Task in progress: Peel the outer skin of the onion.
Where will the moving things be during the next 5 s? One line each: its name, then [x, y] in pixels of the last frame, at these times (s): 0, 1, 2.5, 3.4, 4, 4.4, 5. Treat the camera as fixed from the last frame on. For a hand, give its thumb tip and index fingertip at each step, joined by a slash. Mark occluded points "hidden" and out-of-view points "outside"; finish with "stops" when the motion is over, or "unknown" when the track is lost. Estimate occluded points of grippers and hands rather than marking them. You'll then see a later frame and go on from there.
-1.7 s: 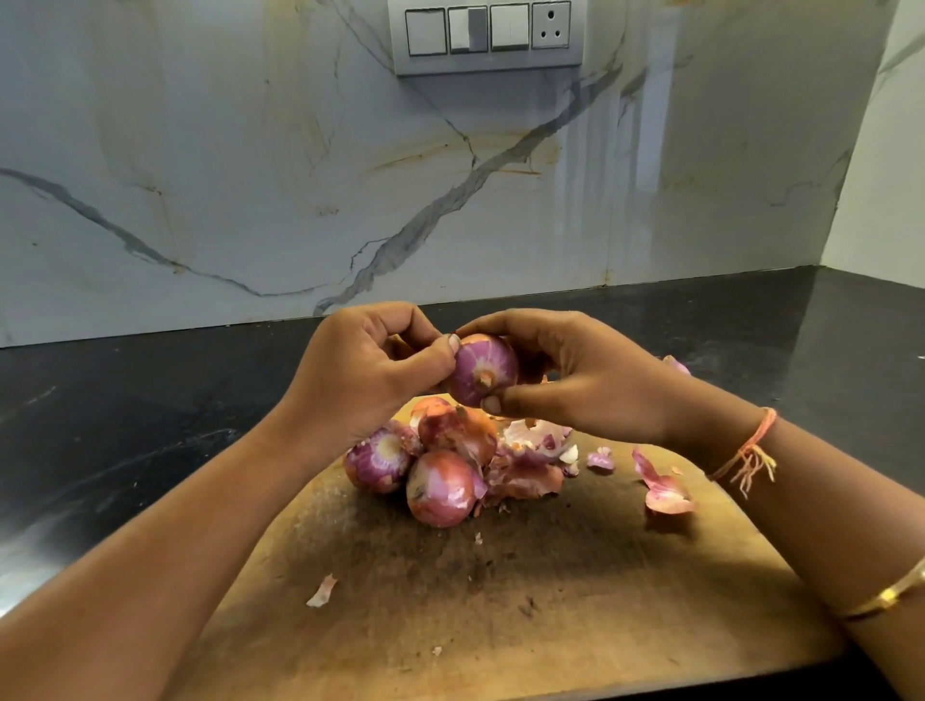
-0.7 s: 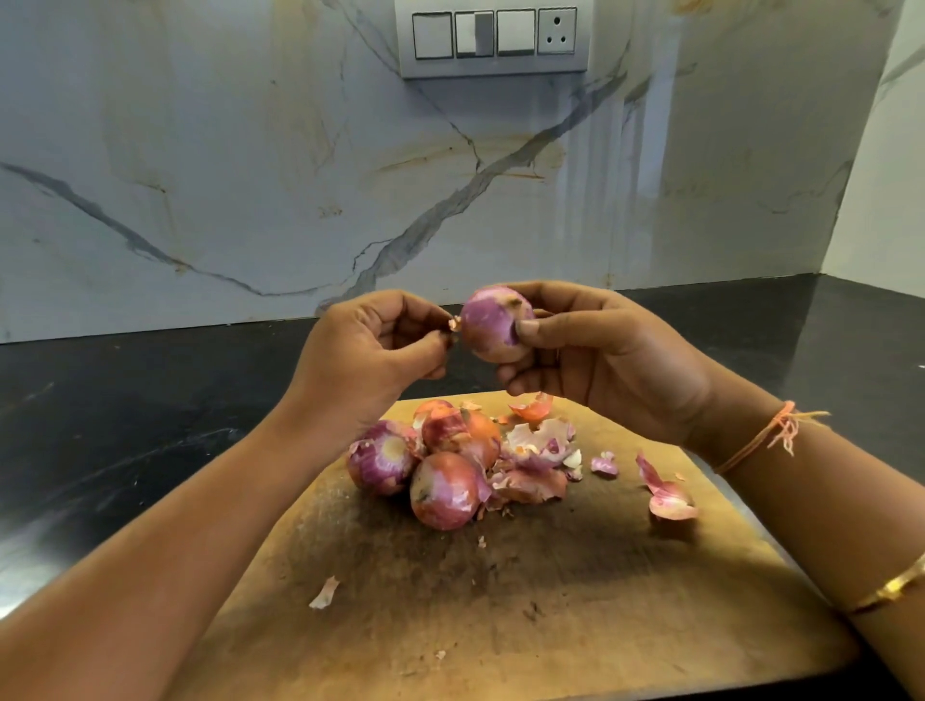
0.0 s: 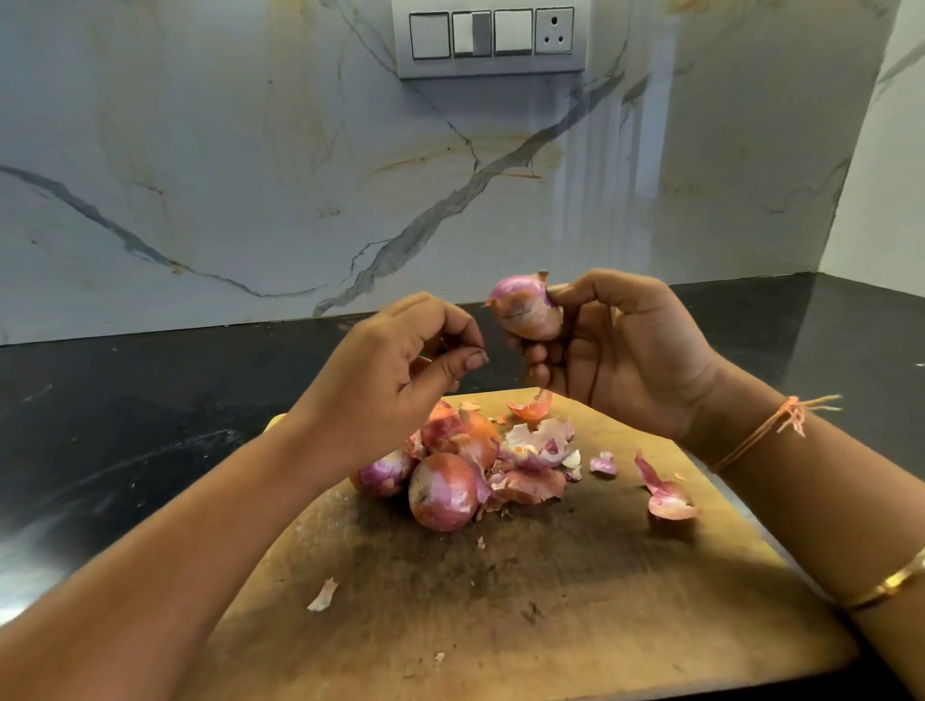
small purple onion: [526, 306] [505, 331] [515, 332] [513, 339] [510, 341] [509, 350] [504, 341]
left hand: [478, 353]/[481, 348] [486, 348]/[483, 306] [479, 347]/[479, 331] [496, 364]/[476, 354] [504, 365]/[485, 323] [503, 384]/[484, 359] [506, 369]/[491, 322]
right hand: [558, 304]/[502, 319] [515, 320]/[480, 341] [524, 305]/[481, 338] [513, 311]/[488, 345] [522, 316]/[486, 352] [509, 322]/[487, 359] [505, 315]/[477, 345]

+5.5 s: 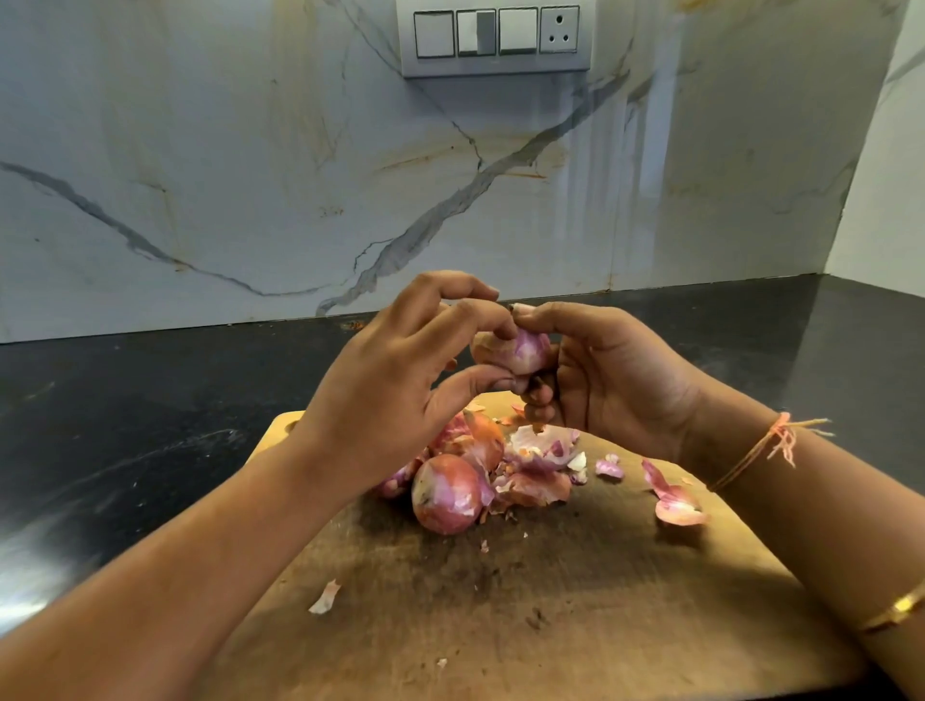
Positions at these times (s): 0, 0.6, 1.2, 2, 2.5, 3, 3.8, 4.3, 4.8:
small purple onion: [512, 348] [513, 340] [512, 337] [512, 340] [518, 329] [530, 326] [523, 346] [521, 342] [531, 348]
left hand: [509, 373]/[504, 327] [495, 367]/[485, 351] [485, 352]/[486, 339] [479, 347]/[480, 342] [463, 326]/[467, 324] [492, 357]/[490, 317] [509, 376]/[501, 349] [486, 362]/[480, 344] [520, 402]/[501, 339]
right hand: [509, 315]/[485, 347] [508, 310]/[485, 334] [509, 308]/[477, 330] [514, 315]/[475, 341] [527, 305]/[483, 334] [536, 300]/[510, 343] [518, 312]/[502, 360] [506, 311]/[474, 340] [527, 316]/[503, 338]

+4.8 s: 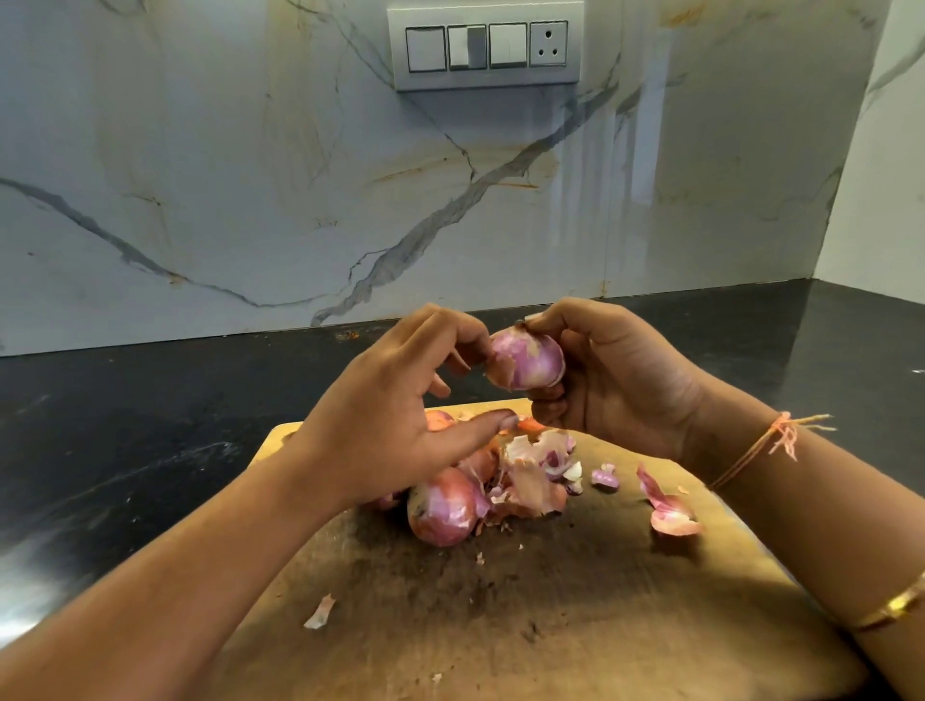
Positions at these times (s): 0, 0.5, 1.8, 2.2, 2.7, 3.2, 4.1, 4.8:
small purple onion: [523, 358] [522, 365] [521, 368] [527, 347] [522, 341] [503, 343] [538, 323] [532, 351]
left hand: [512, 413]/[493, 350] [502, 392]/[502, 350] [504, 398]/[498, 349] [501, 396]/[491, 376] [519, 432]/[493, 362] [481, 366]/[457, 335] [465, 353]/[468, 333] [507, 376]/[498, 343]
right hand: [519, 327]/[496, 349] [510, 332]/[495, 359] [526, 361]/[493, 366] [534, 337]/[480, 343] [527, 338]/[487, 327] [519, 350]/[462, 324] [548, 292]/[495, 322] [530, 308]/[501, 379]

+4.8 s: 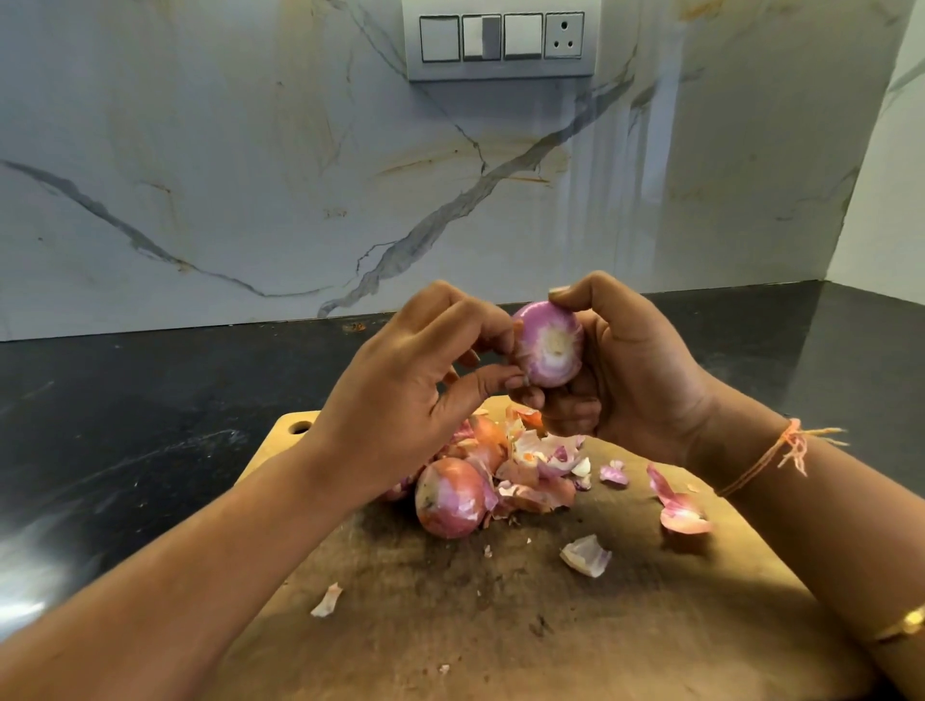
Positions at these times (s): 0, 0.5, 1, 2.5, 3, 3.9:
small purple onion: [546, 344] [544, 344] [538, 333] [530, 348] [532, 357] [535, 361]
left hand: [520, 368]/[512, 335] [523, 365]/[511, 321] [507, 357]/[494, 335] [518, 374]/[505, 317] [518, 369]/[511, 323] [521, 369]/[506, 338]
right hand: [544, 301]/[513, 372] [543, 299]/[513, 370] [546, 298]/[501, 340] [548, 334]/[495, 326] [546, 331]/[502, 341] [535, 313]/[511, 346]

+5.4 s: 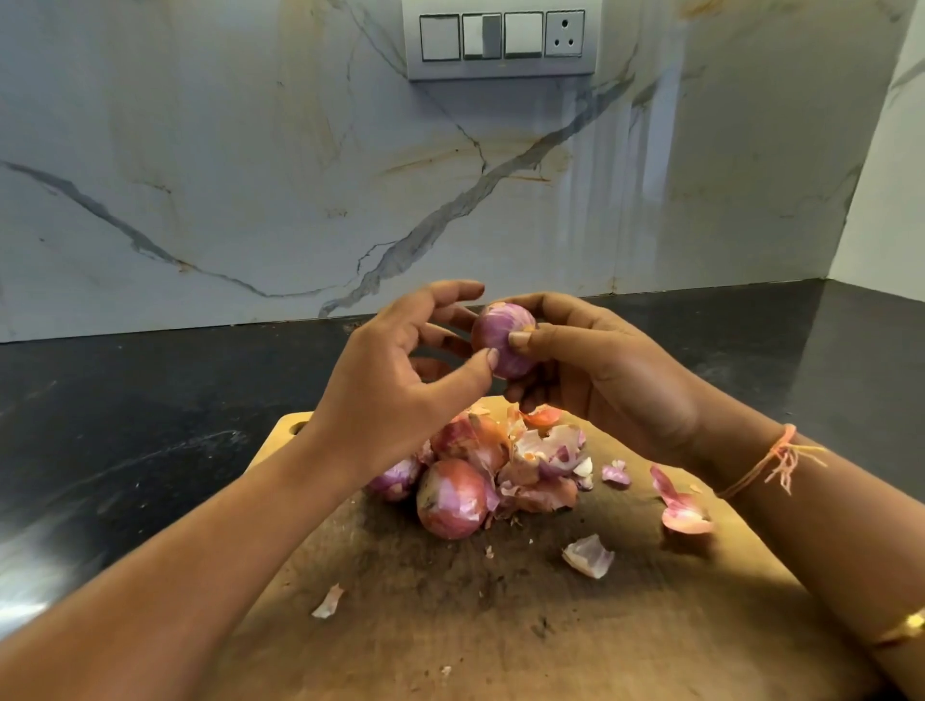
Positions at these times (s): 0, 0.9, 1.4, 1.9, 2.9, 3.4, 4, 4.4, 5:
small purple onion: [504, 340] [501, 347] [509, 349] [510, 349] [512, 345] [532, 344] [540, 354] stops
left hand: [500, 356]/[494, 283] [461, 345]/[486, 311] [497, 365]/[502, 321] [486, 361]/[505, 317] [478, 348]/[476, 289] [520, 374]/[517, 316] [520, 370]/[512, 343] [529, 372]/[519, 331] [526, 373]/[514, 330]
right hand: [506, 341]/[480, 322] [491, 357]/[475, 330] [504, 348]/[479, 334] [507, 345]/[483, 334] [508, 337]/[484, 335] [547, 333]/[496, 344] [540, 321]/[504, 375] [537, 319]/[513, 379] [536, 319]/[513, 379]

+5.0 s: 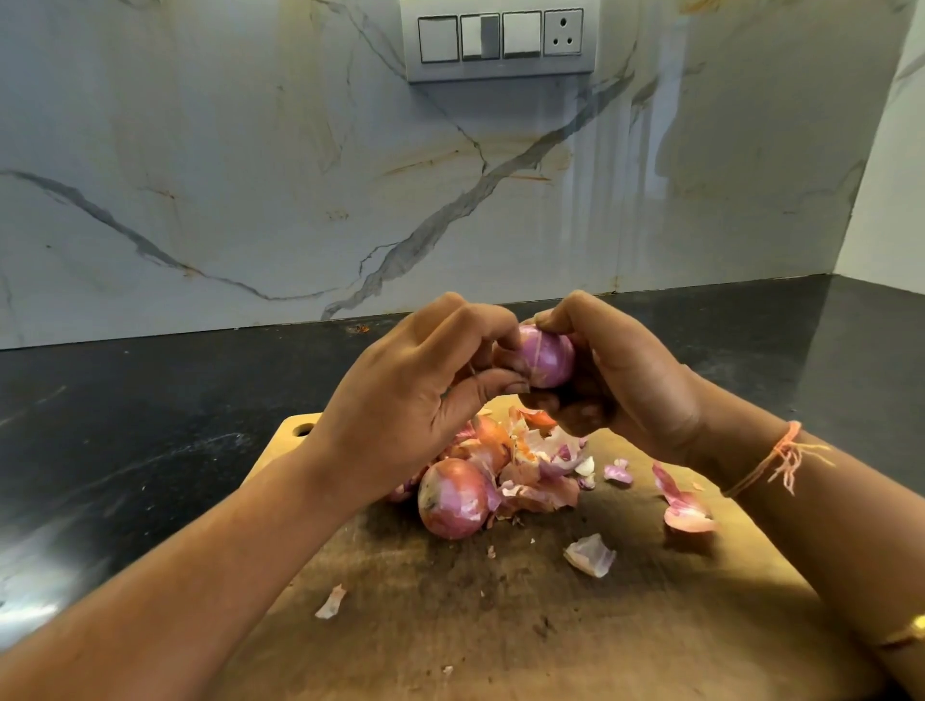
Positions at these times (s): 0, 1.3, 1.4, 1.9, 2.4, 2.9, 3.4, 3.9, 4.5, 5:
small purple onion: [539, 356] [535, 362] [536, 362] [534, 360] [535, 358] [536, 357] [521, 339] [515, 336] [507, 336] [506, 340]
left hand: [524, 373]/[513, 331] [518, 358]/[518, 321] [513, 358]/[510, 333] [509, 345]/[502, 331] [507, 348]/[494, 315] [515, 349]/[505, 310] [494, 343]/[479, 323] [482, 333]/[469, 334] [491, 348]/[493, 301] [487, 356]/[491, 311]
right hand: [535, 319]/[513, 380] [522, 291]/[516, 413] [522, 291]/[517, 415] [520, 296]/[520, 418] [520, 294]/[526, 419] [521, 293]/[526, 417] [517, 300]/[484, 357] [528, 321]/[485, 327] [504, 349]/[480, 299] [489, 367]/[471, 304]

